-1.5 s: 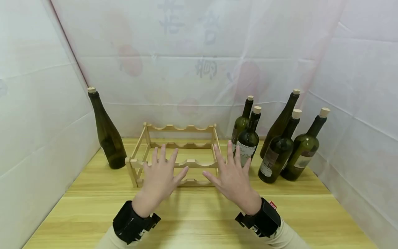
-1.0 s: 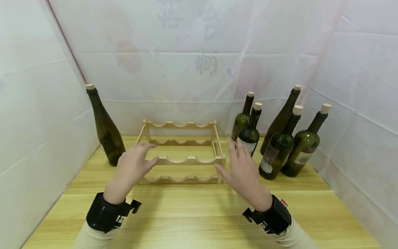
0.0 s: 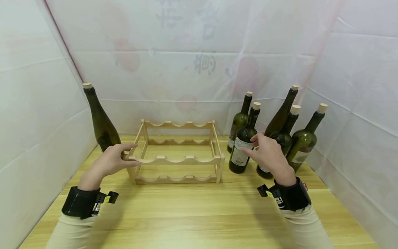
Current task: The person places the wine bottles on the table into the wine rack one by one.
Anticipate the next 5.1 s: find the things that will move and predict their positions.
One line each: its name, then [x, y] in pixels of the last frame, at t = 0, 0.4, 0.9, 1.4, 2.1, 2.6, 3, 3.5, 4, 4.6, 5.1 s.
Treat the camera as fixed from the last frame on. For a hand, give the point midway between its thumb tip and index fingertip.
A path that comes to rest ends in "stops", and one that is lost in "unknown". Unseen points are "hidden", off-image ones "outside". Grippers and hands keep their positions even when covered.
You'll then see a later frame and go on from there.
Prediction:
dark green wine bottle with white label: [246, 139] [246, 139] [246, 140] [246, 139] [246, 139] [246, 139] [246, 139] [244, 140] [244, 143] [246, 152] [243, 162]
left hand: [139, 156] [135, 158] [131, 170] stops
right hand: [251, 146] [255, 134] [253, 133] [252, 127] [253, 126] [252, 125] [251, 126] [250, 126] [250, 131] [250, 142] [246, 155]

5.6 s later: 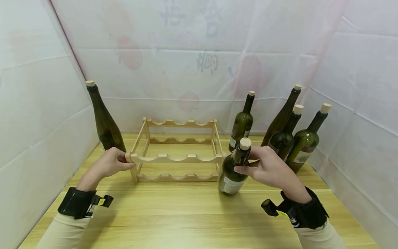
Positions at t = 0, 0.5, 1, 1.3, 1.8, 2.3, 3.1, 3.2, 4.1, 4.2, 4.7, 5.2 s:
dark green wine bottle with white label: [235, 169] [224, 175] [218, 178] [217, 181] [212, 185] [212, 188] [208, 185] [208, 185] [205, 177] [205, 176] [204, 174] [205, 171]
right hand: [237, 166] [227, 175] [222, 182] [222, 185] [228, 190] [214, 204] [211, 199] [211, 197] [211, 189] stops

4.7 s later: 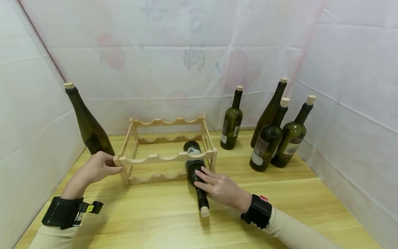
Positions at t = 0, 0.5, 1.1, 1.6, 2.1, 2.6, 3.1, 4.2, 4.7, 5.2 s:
dark green wine bottle with white label: [196, 172] [196, 170] [196, 166] [196, 166] [196, 165] [194, 162] [193, 161] [195, 158] stops
right hand: [201, 187] [202, 185] [198, 175] [198, 183] [202, 187] [203, 189] [201, 194] [198, 186] stops

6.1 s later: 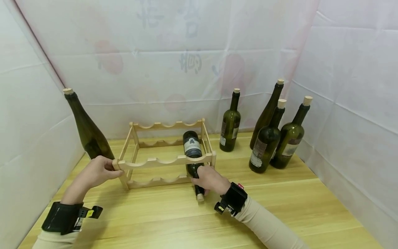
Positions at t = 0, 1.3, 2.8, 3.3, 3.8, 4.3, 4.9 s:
right hand: [198, 187] [197, 186] [278, 134] [277, 132] [275, 134] stops

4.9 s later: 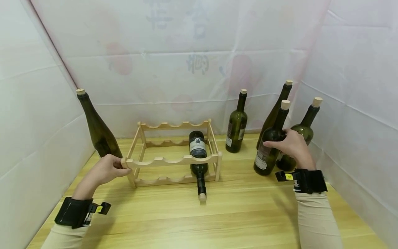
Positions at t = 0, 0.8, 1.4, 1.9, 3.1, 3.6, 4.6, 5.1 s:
dark green wine bottle with brownish label: [271, 141] [263, 141] [252, 146] [243, 152] [200, 172] [187, 176] [173, 193] [171, 190]
right hand: [279, 136] [270, 135] [259, 142] [247, 151] [200, 179] [186, 180] [172, 197] [170, 191]

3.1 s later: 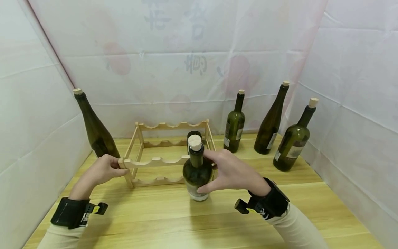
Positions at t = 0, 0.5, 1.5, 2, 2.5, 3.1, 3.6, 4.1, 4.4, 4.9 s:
dark green wine bottle with brownish label: [198, 172] [185, 176] [171, 193] [169, 190] [169, 189] [170, 186] [171, 182] stops
right hand: [198, 178] [184, 180] [170, 197] [168, 191] [168, 192] [168, 186] [172, 183] [176, 185] [175, 184] [173, 190]

